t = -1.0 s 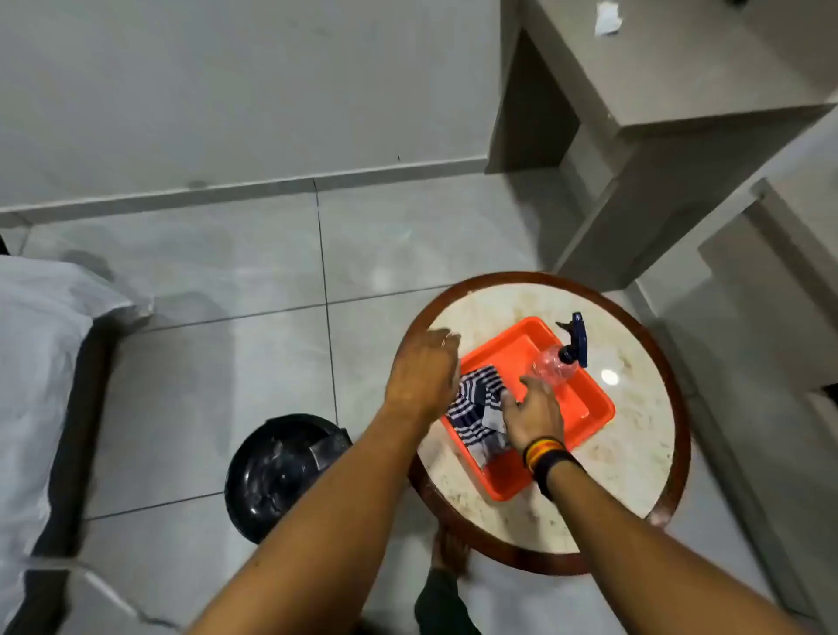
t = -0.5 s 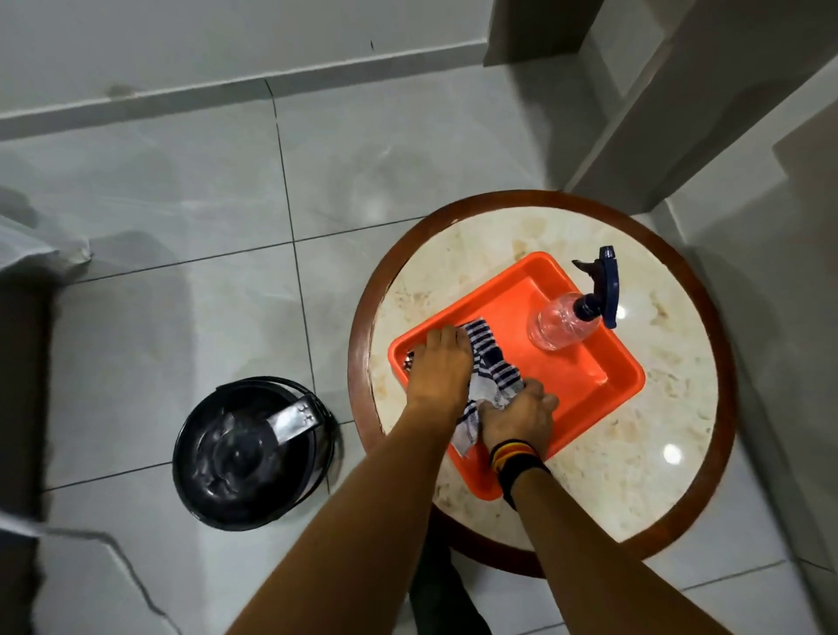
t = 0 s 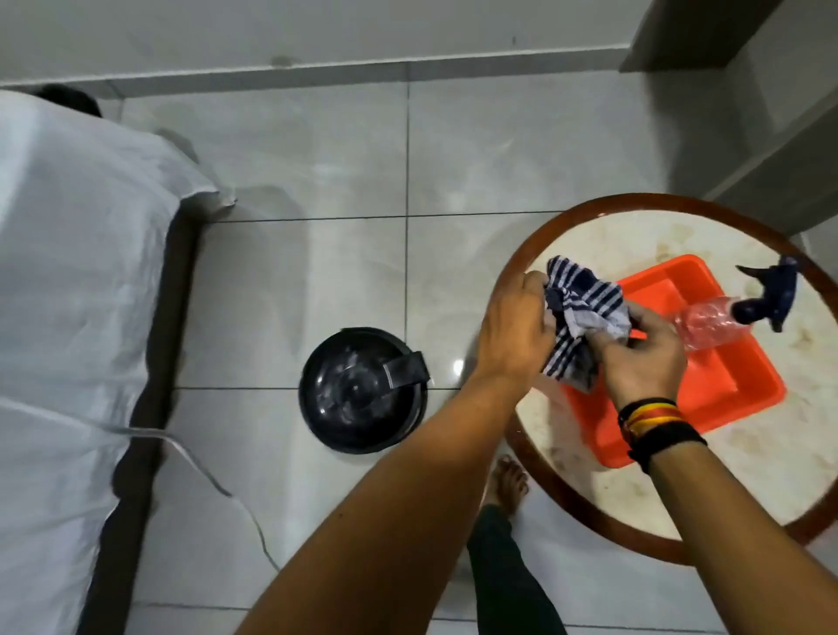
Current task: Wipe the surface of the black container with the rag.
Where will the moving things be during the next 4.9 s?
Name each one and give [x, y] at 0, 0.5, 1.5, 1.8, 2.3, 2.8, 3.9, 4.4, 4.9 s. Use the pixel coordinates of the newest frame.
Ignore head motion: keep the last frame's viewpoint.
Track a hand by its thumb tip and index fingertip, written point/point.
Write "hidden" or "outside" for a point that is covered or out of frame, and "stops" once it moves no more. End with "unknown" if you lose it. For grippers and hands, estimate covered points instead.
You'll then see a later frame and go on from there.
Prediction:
navy and white striped rag: [581, 318] [370, 393] [381, 375] [340, 357] [360, 355] [380, 386] [372, 402] [362, 349] [356, 414]
left hand: [539, 311]/[543, 281] [357, 404]/[347, 391] [372, 431]/[314, 381] [372, 433]/[314, 383] [371, 431]/[312, 383] [369, 431]/[303, 394] [315, 413]/[381, 347] [332, 419]/[335, 331] [334, 415]/[345, 338]
right hand: [590, 332]/[609, 309] [382, 385]/[387, 363] [371, 384]/[376, 356] [324, 372]/[319, 350] [347, 365]/[348, 340] [389, 412]/[366, 393] [392, 416]/[357, 422] [372, 367]/[350, 355] [343, 479]/[338, 437]

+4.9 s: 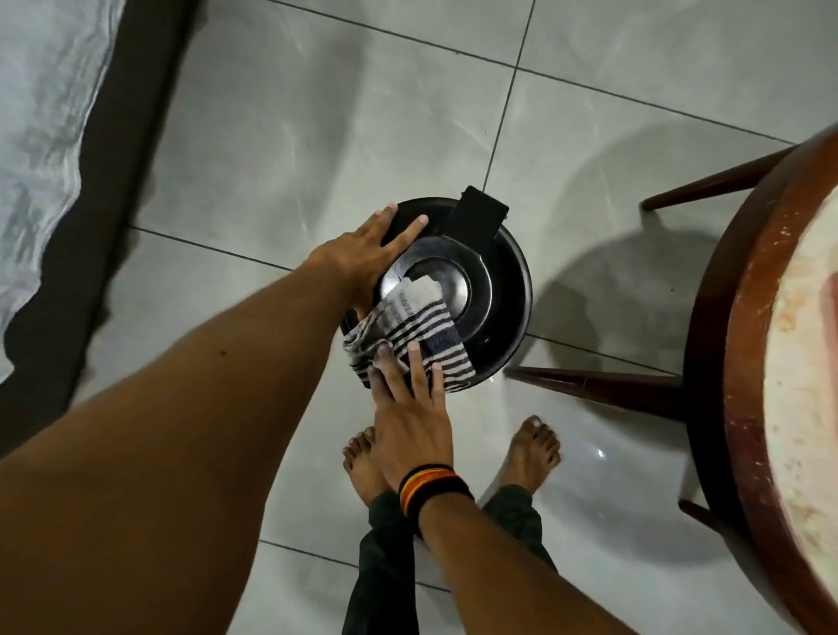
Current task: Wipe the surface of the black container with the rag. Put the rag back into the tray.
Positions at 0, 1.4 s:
navy and white striped rag: [409, 336] [468, 321]
left hand: [375, 330]/[427, 208] [449, 295]/[434, 312]
right hand: [371, 429]/[374, 364] [481, 333]/[486, 337]

